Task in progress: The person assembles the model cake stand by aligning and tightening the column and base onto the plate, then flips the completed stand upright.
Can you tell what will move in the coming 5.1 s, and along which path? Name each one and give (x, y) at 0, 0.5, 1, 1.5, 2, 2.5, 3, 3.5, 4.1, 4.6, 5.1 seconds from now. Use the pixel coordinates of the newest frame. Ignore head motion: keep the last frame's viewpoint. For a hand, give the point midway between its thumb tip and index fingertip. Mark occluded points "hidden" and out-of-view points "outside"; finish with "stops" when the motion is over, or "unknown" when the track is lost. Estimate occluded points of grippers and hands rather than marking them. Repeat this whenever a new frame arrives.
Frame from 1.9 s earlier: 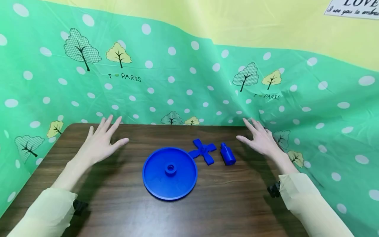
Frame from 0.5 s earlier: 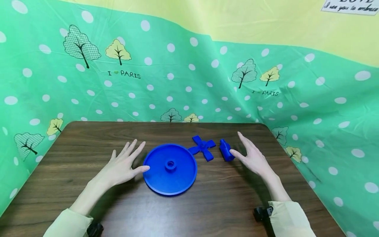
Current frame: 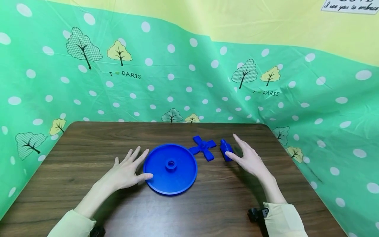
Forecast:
blue cylindrical column: (226, 150) (226, 150) (226, 150) (227, 149) (227, 149) (232, 145) (233, 144) (232, 144) (231, 145) (228, 146) (223, 146)
right hand: (237, 143) (236, 146) (233, 149) (233, 149) (233, 150) (239, 147) (241, 146) (239, 146) (239, 146) (235, 146) (231, 148)

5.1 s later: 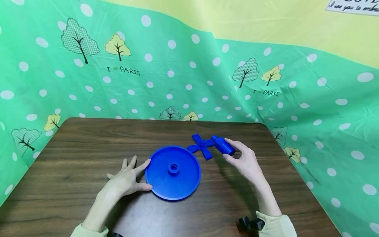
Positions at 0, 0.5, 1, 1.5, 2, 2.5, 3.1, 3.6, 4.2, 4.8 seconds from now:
blue cylindrical column: (223, 146) (220, 148) (218, 152) (198, 152) (186, 159) (183, 160) (178, 162) (175, 162) stops
right hand: (230, 147) (229, 151) (225, 154) (206, 152) (193, 157) (190, 157) (181, 159) (177, 159) stops

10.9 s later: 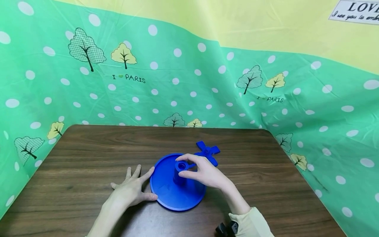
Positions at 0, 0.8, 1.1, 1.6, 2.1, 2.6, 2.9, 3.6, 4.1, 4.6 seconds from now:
blue cross-shaped base: (207, 153) (207, 153) (207, 153) (207, 153) (206, 153) (208, 153) (209, 151) (205, 140) (196, 138) (187, 148)
right hand: (182, 168) (203, 148) (213, 145) (220, 147) (219, 152) (221, 151) (222, 149) (220, 138) (211, 136) (201, 145)

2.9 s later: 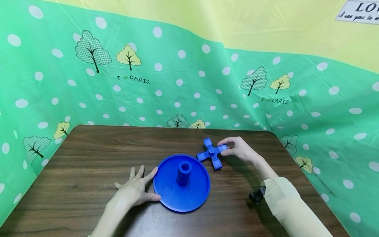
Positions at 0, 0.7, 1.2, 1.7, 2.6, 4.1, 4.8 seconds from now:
blue cross-shaped base: (212, 153) (208, 141) (199, 139) (189, 150) (185, 160) (187, 163) (188, 163)
right hand: (226, 150) (223, 139) (215, 138) (204, 146) (201, 158) (202, 165) (204, 170)

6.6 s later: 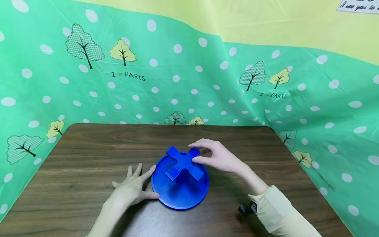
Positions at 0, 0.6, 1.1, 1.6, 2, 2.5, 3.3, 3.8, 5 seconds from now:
right hand: (196, 155) (203, 165) (204, 156) (194, 154) (201, 161) (205, 167) (198, 159) (205, 168) (203, 165)

